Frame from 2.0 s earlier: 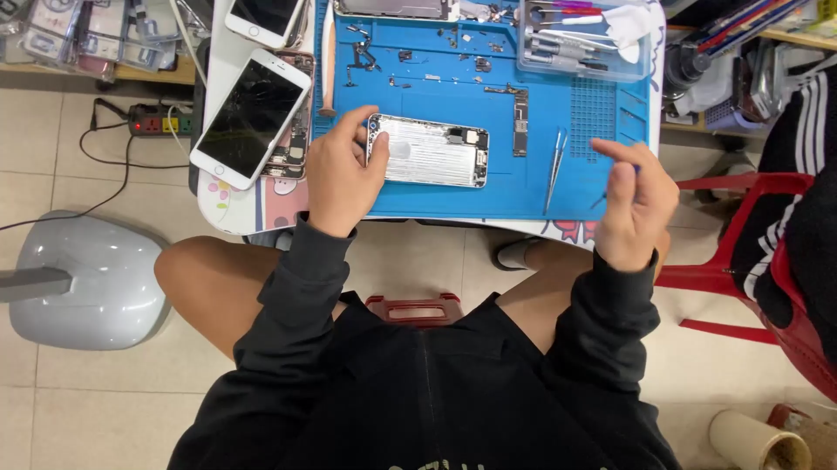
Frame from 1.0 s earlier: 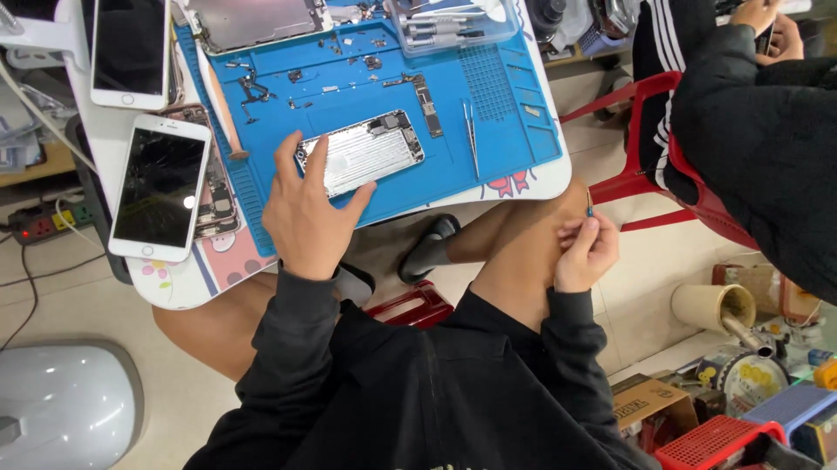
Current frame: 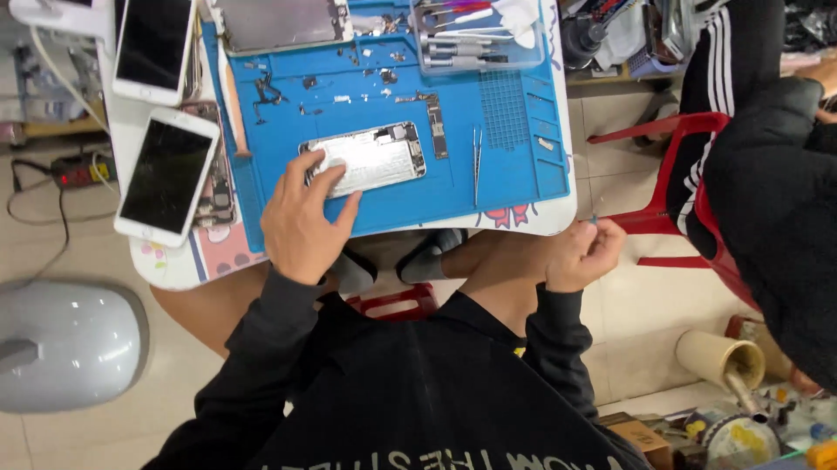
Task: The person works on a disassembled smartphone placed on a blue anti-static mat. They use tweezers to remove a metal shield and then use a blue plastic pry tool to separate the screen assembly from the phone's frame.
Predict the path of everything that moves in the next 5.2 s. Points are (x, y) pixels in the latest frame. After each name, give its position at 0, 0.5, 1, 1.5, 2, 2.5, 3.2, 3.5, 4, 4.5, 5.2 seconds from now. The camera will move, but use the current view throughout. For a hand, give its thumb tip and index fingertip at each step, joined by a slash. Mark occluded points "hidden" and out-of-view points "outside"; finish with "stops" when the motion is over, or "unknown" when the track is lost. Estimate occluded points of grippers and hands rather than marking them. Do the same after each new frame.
small blue screwdriver: (595, 219) (544, 94) (523, 102) (535, 110) (529, 114) stops
metal tweezers: (477, 166) (477, 166) (477, 166) (477, 166) (477, 166) (477, 166) (482, 157) (450, 137) (291, 70) (296, 62) (346, 104)
left hand: (355, 191)/(342, 174) (361, 195)/(348, 186) (358, 194)/(344, 184) (358, 200)/(345, 190) (359, 196)/(346, 186) (359, 197)/(347, 189) (341, 188)/(341, 193) (346, 192)/(341, 195) (341, 186)/(334, 192) (344, 188)/(334, 190) (343, 188)/(336, 185)
right hand: (599, 224)/(594, 225) (547, 89)/(549, 96) (523, 97)/(525, 106) (537, 109)/(539, 115) (531, 113)/(536, 115) (472, 170)/(496, 180) (486, 167)/(493, 171) (459, 151)/(462, 144) (305, 65)/(298, 65) (309, 61)/(300, 63) (363, 105)/(349, 97)

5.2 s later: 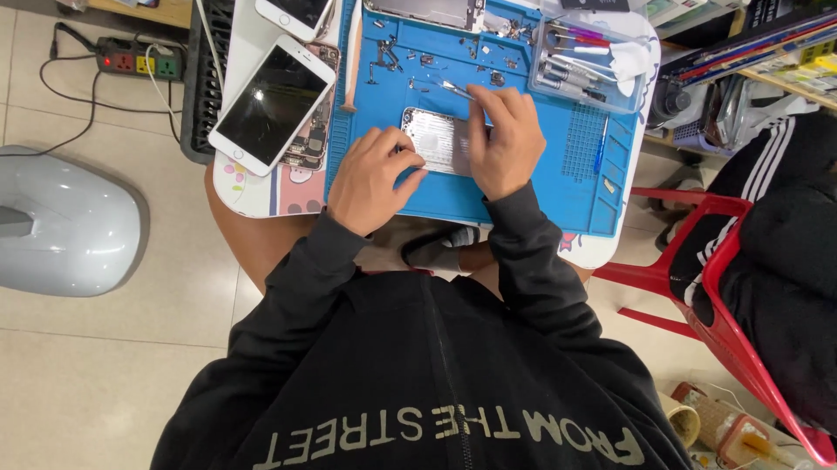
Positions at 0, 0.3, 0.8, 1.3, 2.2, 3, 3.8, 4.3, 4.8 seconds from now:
metal tweezers: (460, 93) (437, 65) (440, 70) (455, 163) (492, 163) (445, 156) stops
left hand: (425, 168)/(418, 163) (425, 166)/(417, 163) (426, 168)/(418, 165) (438, 160)/(433, 137) (420, 148)/(435, 142) (406, 150)/(418, 125) (408, 152)/(418, 132) (406, 149)/(413, 146) (407, 149)/(410, 147)
right hand: (477, 99)/(467, 88) (452, 67)/(444, 60) (460, 74)/(449, 69) (472, 171)/(463, 161) (511, 174)/(498, 166) (456, 158)/(449, 151) stops

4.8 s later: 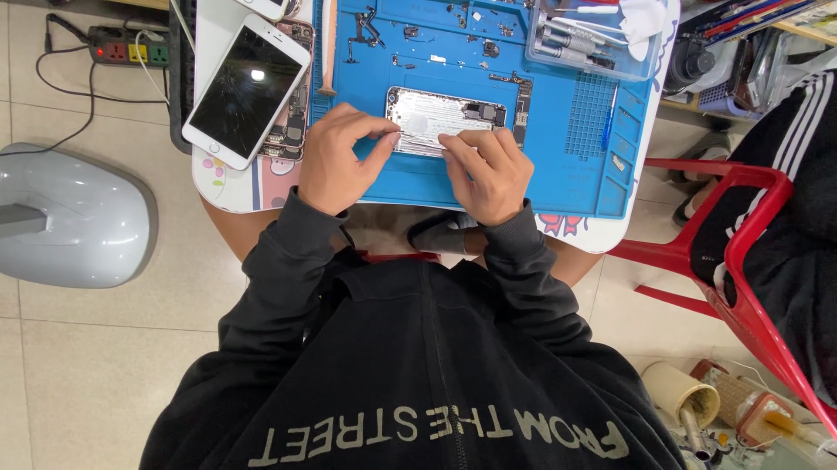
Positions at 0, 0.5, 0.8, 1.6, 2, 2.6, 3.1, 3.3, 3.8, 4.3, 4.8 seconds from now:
metal tweezers: (438, 142) (438, 141) (437, 142) (438, 142) (437, 144) (454, 154) stops
left hand: (392, 132)/(395, 130) (392, 132)/(395, 130) (392, 132)/(396, 131) (390, 133)/(398, 130) (392, 135)/(401, 133) (400, 152)/(404, 152) stops
right hand: (448, 144)/(440, 137) (449, 141)/(440, 135) (449, 141)/(439, 135) (450, 138)/(440, 134) (449, 141)/(440, 137) (464, 152)/(458, 150) (464, 151)/(456, 153) (462, 148)/(457, 151) (467, 148)/(460, 151) (474, 146)/(464, 149) (463, 149)/(458, 154)

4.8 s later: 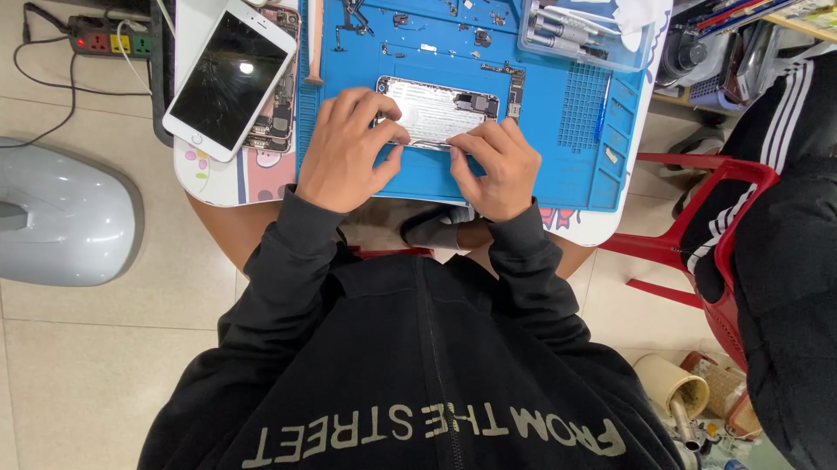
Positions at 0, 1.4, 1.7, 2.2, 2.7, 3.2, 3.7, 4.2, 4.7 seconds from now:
metal tweezers: (446, 145) (478, 124) (438, 88) outside outside outside outside (439, 98) (435, 146)
left hand: (394, 147)/(398, 147) (395, 141)/(395, 140) (397, 145)/(397, 145) (396, 136)/(393, 144) (396, 136)/(395, 141) (397, 136)/(397, 139) (398, 137)/(396, 140) (396, 131)/(395, 121) (402, 135)/(405, 130)
right hand: (455, 140)/(449, 145) (487, 131)/(482, 122) (441, 89)/(436, 78) outside outside outside outside (461, 97)/(437, 90) (451, 147)/(440, 139)

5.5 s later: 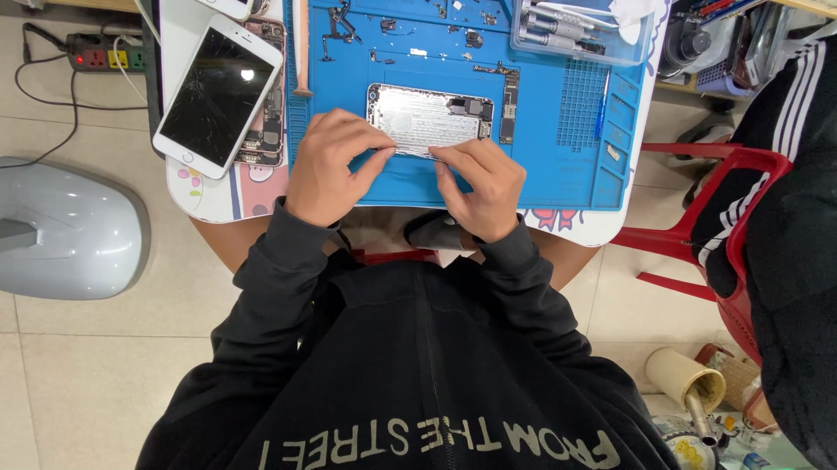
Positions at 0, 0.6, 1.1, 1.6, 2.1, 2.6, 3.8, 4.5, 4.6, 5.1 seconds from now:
metal tweezers: (425, 154) (425, 157) (425, 153) (419, 149) (420, 146) (425, 144) (422, 147) (428, 148) (438, 147) (492, 156)
right hand: (440, 157)/(428, 149) (440, 159)/(425, 153) (443, 153)/(428, 151) (432, 147)/(422, 148) (431, 145)/(424, 146) (439, 143)/(432, 144) (436, 146)/(427, 147) (439, 148)/(433, 143) (448, 146)/(442, 143) (498, 159)/(491, 148)

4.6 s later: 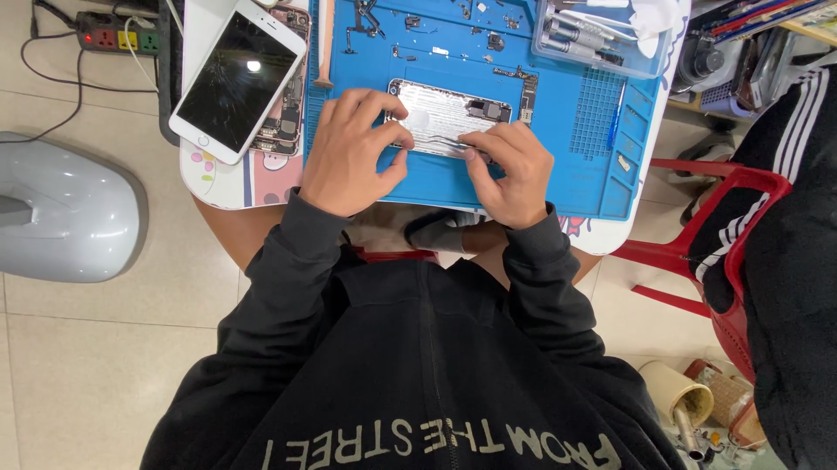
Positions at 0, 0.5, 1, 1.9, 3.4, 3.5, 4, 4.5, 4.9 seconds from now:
metal tweezers: (458, 145) (510, 157) (540, 152) (538, 148) (535, 157) (534, 157) (528, 158) (445, 151) (443, 149)
small black flex cable: (365, 18) (365, 18) (365, 18) hidden hidden hidden (400, 137) (393, 138) (400, 141)
left hand: (400, 146)/(401, 148) (402, 147)/(409, 148) (395, 153)/(401, 139) (357, 5)/(341, 3) (351, 17)/(342, 30) (375, 48)/(367, 58) (405, 124)/(396, 135) (403, 128)/(394, 135) (402, 138)/(399, 128)
right hand: (468, 144)/(461, 141) (516, 160)/(509, 149) (537, 152)/(538, 138) (530, 144)/(530, 135) (524, 151)/(526, 140) (524, 151)/(526, 140) (520, 153)/(522, 143) (450, 151)/(448, 146) (450, 148)/(448, 143)

